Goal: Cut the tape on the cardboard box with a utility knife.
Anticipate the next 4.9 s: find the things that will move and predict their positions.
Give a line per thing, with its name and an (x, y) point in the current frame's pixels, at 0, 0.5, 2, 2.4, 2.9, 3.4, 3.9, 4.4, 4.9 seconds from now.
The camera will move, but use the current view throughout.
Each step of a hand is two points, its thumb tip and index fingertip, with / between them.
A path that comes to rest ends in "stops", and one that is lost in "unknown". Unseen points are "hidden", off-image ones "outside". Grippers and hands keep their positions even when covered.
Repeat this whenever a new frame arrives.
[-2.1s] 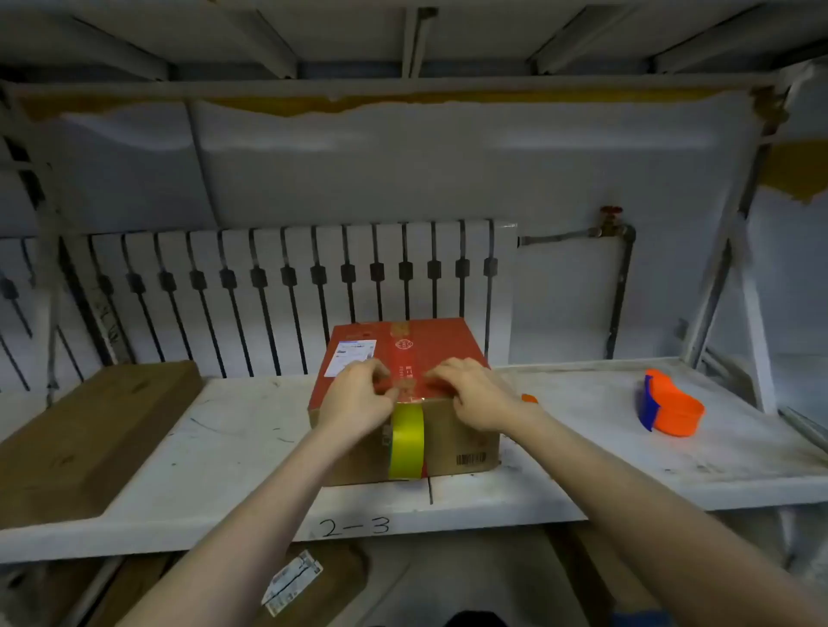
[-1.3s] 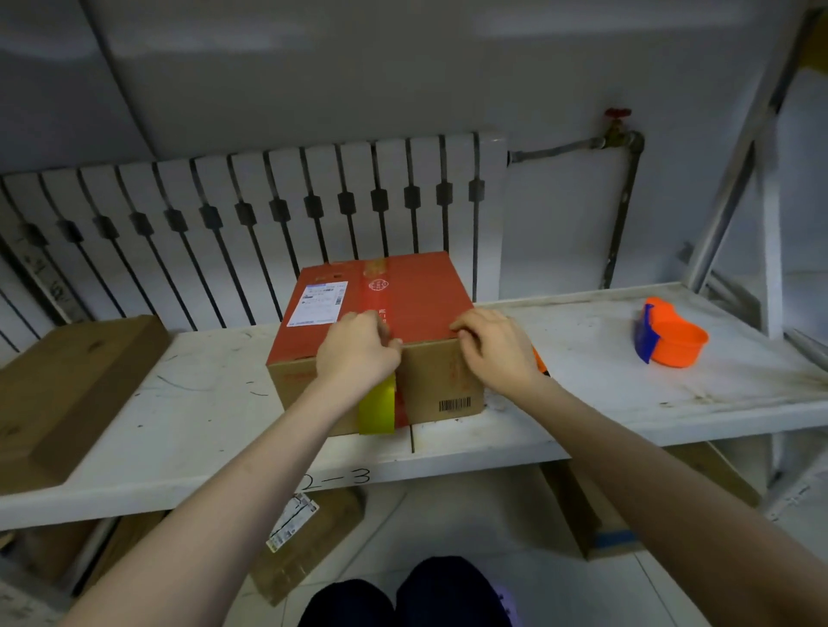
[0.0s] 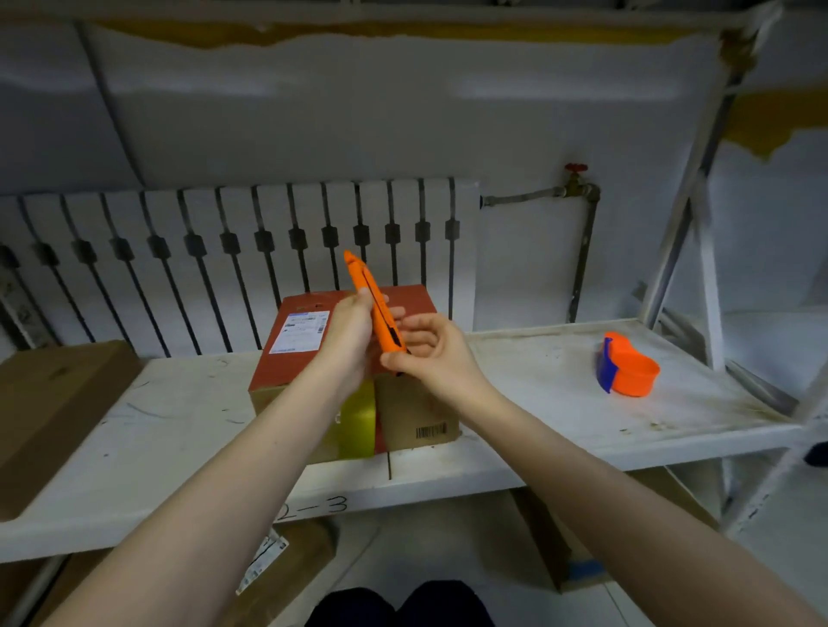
yellowish packing tape roll: (357, 421) (357, 421) (357, 421) (357, 420) (360, 419) (362, 440) (360, 442) (359, 470) (360, 475)
orange utility knife: (378, 310) (137, 348) (364, 356) (372, 334) (362, 358) (360, 358) (365, 358) (367, 358) (381, 353)
left hand: (362, 288)/(389, 300) (268, 302)/(308, 302) (369, 330)/(394, 339) (353, 367)/(342, 384) (354, 387)/(358, 405) (355, 403)/(336, 421) (360, 402)/(333, 413) (361, 422)/(357, 425) (365, 421)/(352, 426)
right hand: (381, 352)/(401, 321) (294, 345)/(280, 367) (381, 348)/(370, 372) (391, 336)/(398, 325) (360, 370)/(368, 340) (362, 370)/(369, 339) (363, 370)/(369, 339) (365, 369)/(372, 335) (391, 351)/(398, 349)

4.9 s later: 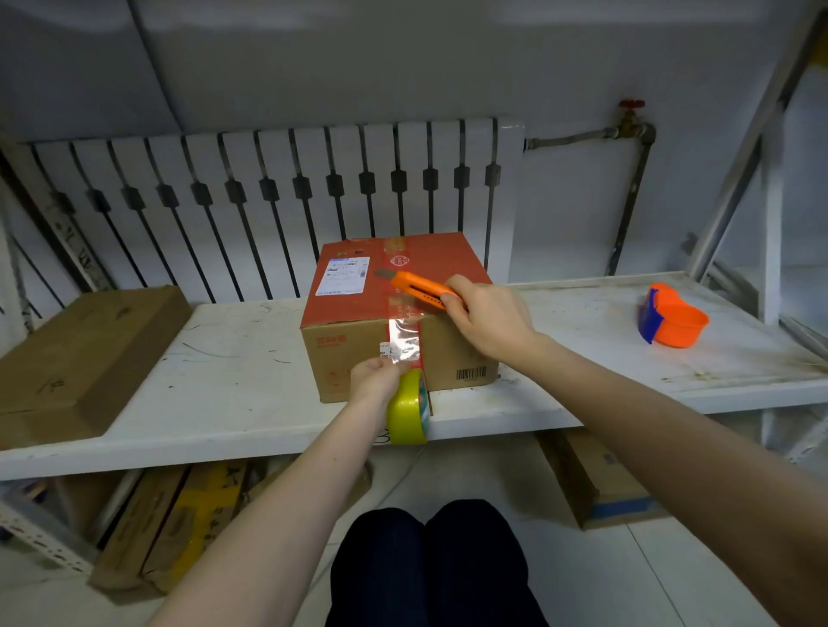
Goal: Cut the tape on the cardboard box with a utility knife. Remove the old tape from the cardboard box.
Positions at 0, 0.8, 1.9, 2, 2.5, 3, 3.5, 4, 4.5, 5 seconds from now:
yellowish packing tape roll: (409, 408) (405, 408) (399, 407) (400, 408) (375, 419) (360, 272) (323, 279) (310, 281) (323, 290) (323, 290)
orange utility knife: (436, 290) (461, 339) (453, 289) stops
left hand: (413, 360)/(401, 363) (414, 359)/(398, 361) (411, 363)/(403, 363) (410, 365)/(403, 364) (399, 373)/(390, 374) (376, 269)/(366, 247) (358, 297)/(357, 282) (362, 308)/(351, 242) (376, 323)/(385, 311) (377, 324)/(385, 311)
right hand: (442, 291)/(447, 291) (462, 340)/(480, 336) (436, 312)/(415, 300) (428, 320)/(407, 310) (429, 315)/(406, 309) (442, 310)/(421, 300) (428, 333)/(419, 327) (401, 337)/(413, 334) (416, 328)/(411, 336) (417, 335)/(411, 337)

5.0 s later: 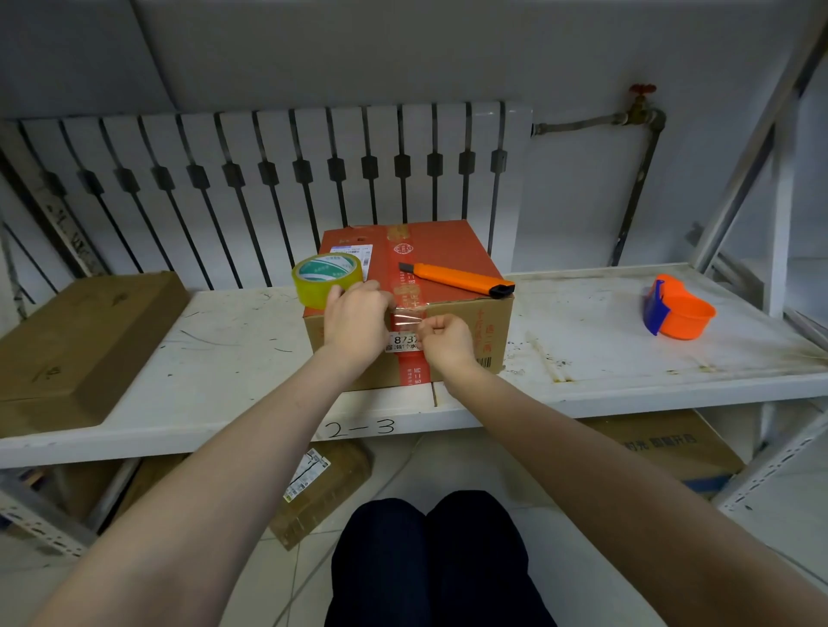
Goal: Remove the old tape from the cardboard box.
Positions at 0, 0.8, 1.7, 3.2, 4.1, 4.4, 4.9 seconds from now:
left hand: (382, 313)/(391, 300) (392, 303)/(393, 304) (401, 309)/(390, 301) (392, 324)/(390, 306) (394, 309)/(396, 310) (387, 316)/(392, 306) (388, 318)/(389, 314)
right hand: (423, 325)/(417, 327) (415, 317)/(415, 331) (430, 321)/(433, 325) (416, 315)/(425, 303) (419, 313)/(420, 299) (414, 315)/(411, 284) (416, 317)/(400, 281)

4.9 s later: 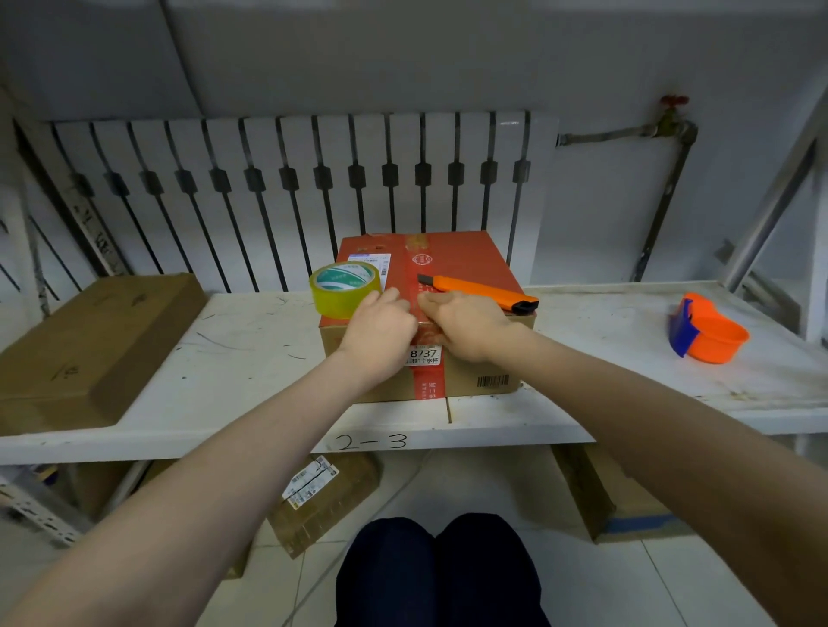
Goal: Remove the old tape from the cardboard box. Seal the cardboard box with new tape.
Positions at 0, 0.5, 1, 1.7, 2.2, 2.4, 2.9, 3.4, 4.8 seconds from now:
yellowish packing tape roll: (345, 288) (345, 288) (345, 288) (345, 288) (345, 288) (338, 286) (377, 271) (441, 260) (436, 315)
left hand: (405, 331)/(406, 327) (420, 317)/(413, 313) (414, 325)/(413, 314) (422, 338)/(417, 308) (425, 320)/(419, 306) (415, 304)/(420, 302) (379, 275)/(369, 263) (439, 279)/(447, 265) (446, 333)/(447, 320)
right hand: (433, 331)/(418, 293) (425, 336)/(438, 306) (420, 354)/(442, 314) (433, 360)/(441, 313) (426, 329)/(435, 307) (428, 321)/(429, 305) (447, 275)/(441, 251) (437, 262)/(456, 206) (450, 315)/(461, 286)

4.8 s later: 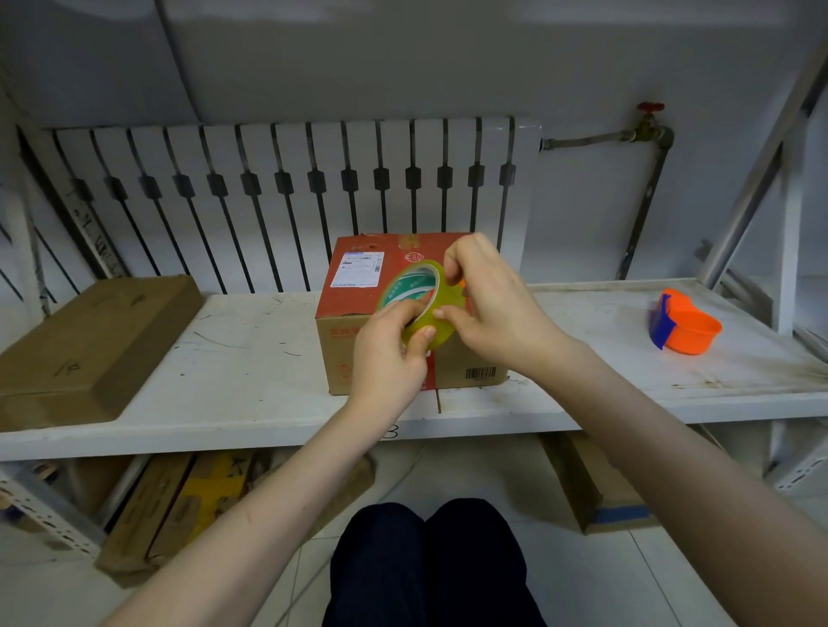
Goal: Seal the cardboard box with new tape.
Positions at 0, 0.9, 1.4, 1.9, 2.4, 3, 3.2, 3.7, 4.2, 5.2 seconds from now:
yellowish packing tape roll: (422, 305) (419, 313) (417, 315) (424, 318) (407, 302) (394, 277) (391, 273) stops
left hand: (431, 321)/(433, 309) (429, 331)/(430, 321) (425, 336)/(427, 327) (423, 326)/(423, 324) (404, 286)/(404, 290) (355, 221)/(365, 212) (387, 231)/(376, 220) (379, 225)/(378, 222) (385, 224)/(378, 217) (374, 208)/(373, 226)
right hand: (434, 304)/(443, 276) (432, 314)/(439, 277) (440, 300)/(438, 285) (450, 287)/(448, 295) (425, 269)/(421, 278) (389, 206)/(382, 211) (389, 203)/(383, 208) (421, 194)/(420, 201) (395, 214)/(395, 214) (393, 211)/(393, 209)

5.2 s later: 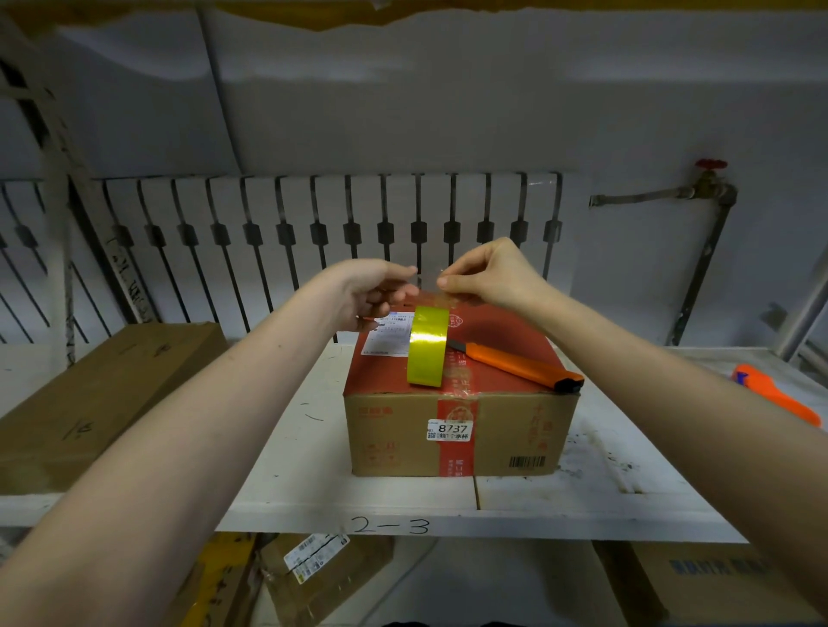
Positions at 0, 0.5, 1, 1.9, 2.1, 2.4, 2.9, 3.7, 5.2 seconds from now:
left hand: (416, 277)/(415, 299) (416, 292)/(413, 300) (419, 288)/(416, 294) (416, 291)/(413, 293) (420, 288)/(417, 289) (422, 287)/(418, 286) (425, 284)/(423, 284) (417, 291)/(402, 293) (454, 316)/(429, 332)
right hand: (438, 282)/(438, 281) (460, 289)/(456, 279) (441, 277)/(445, 300) (433, 297)/(437, 295) (435, 296)/(436, 296) (453, 288)/(442, 292) (430, 273)/(434, 297) (422, 282)/(420, 293) (440, 286)/(432, 290)

